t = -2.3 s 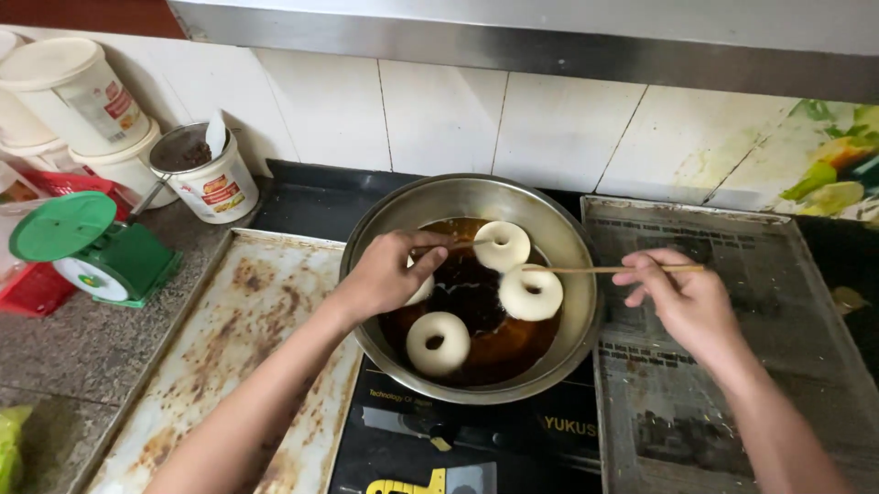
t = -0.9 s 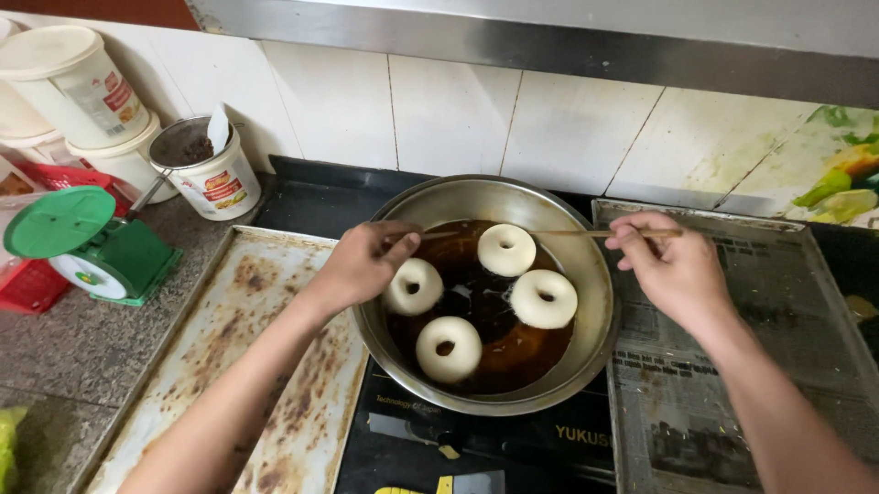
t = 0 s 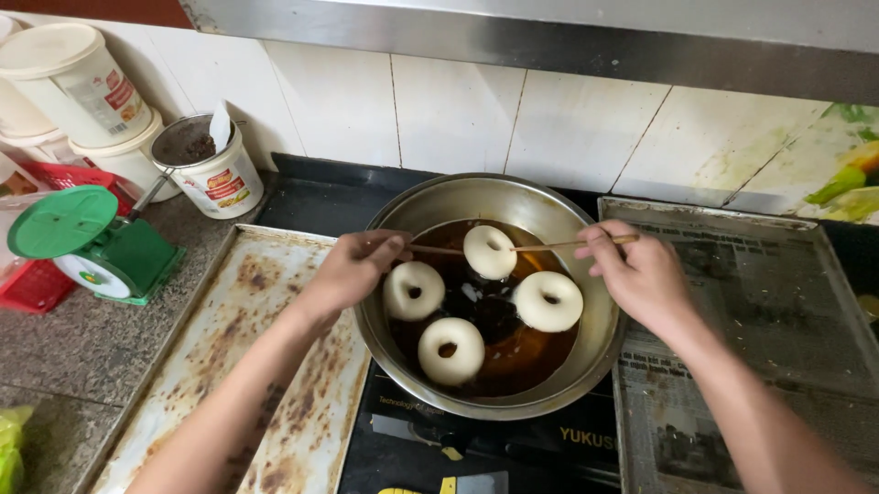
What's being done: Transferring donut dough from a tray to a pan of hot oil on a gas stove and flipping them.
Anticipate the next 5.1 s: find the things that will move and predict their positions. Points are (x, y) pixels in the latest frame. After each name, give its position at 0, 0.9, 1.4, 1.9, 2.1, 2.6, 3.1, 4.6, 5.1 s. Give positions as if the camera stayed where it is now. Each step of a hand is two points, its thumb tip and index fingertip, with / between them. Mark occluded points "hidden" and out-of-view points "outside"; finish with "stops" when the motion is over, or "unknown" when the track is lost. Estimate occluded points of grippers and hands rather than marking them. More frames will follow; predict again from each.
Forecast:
pale ring donut: (450, 350) (450, 350) (450, 350) (450, 350) (450, 350) (450, 350) (450, 350) (497, 363) (513, 351)
dark wooden chopstick: (419, 248) (439, 244) (472, 295) (465, 289) (477, 282) (503, 292) (402, 336) (405, 361) (433, 348)
light wooden chopstick: (574, 244) (625, 247) (658, 298) (623, 295) (619, 292) (660, 295) (639, 313) (599, 346) (597, 334)
left hand: (401, 244)/(413, 241) (417, 247)/(428, 244) (455, 295)/(463, 289) (446, 286)/(454, 281) (448, 284)/(470, 278) (481, 293)/(490, 287) (368, 339)/(380, 335) (388, 358)/(396, 355) (402, 352)/(411, 345)
right hand: (590, 235)/(577, 240) (657, 243)/(638, 253) (687, 296)/(667, 291) (651, 290)/(632, 287) (644, 278)/(627, 289) (694, 291)/(675, 291) (667, 306)/(649, 311) (618, 339)/(600, 335) (616, 328)/(597, 330)

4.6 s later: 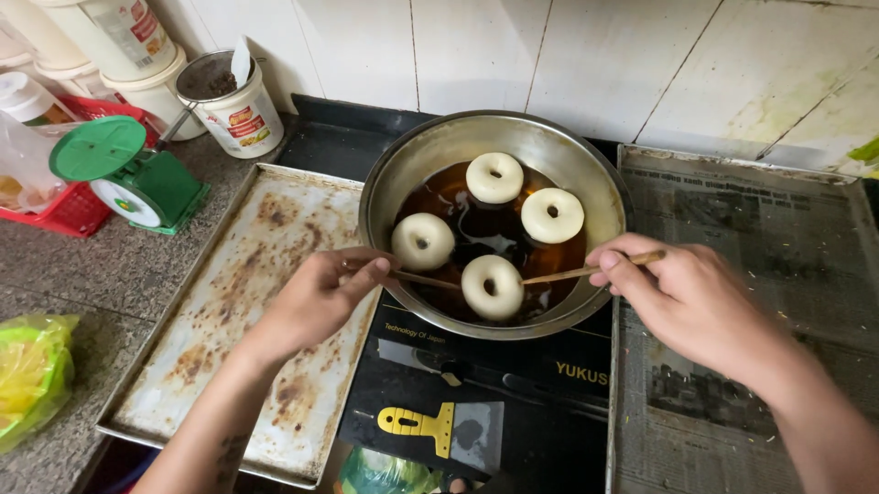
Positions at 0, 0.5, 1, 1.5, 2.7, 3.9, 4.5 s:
pale ring donut: (492, 287) (504, 273) (505, 270) (534, 277) stops
pale ring donut: (422, 242) (422, 242) (422, 242) (425, 245) (450, 244) (445, 239) (445, 239)
dark wooden chopstick: (401, 274) (426, 261) (439, 256) (369, 250) (361, 248) (370, 136) (443, 209)
light wooden chopstick: (591, 269) (591, 261) (640, 251) (566, 230) (520, 232) (614, 173) (585, 219)
left hand: (384, 268)/(394, 270) (395, 259)/(407, 259) (408, 258)/(422, 263) (345, 258)/(358, 259) (340, 246)/(355, 246) (348, 197)/(353, 176) (435, 262)/(442, 237)
right hand: (609, 261)/(593, 260) (610, 254)/(592, 258) (668, 244)/(647, 243) (590, 226)/(572, 223) (539, 227)/(527, 224) (624, 186)/(611, 152) (604, 243)/(580, 230)

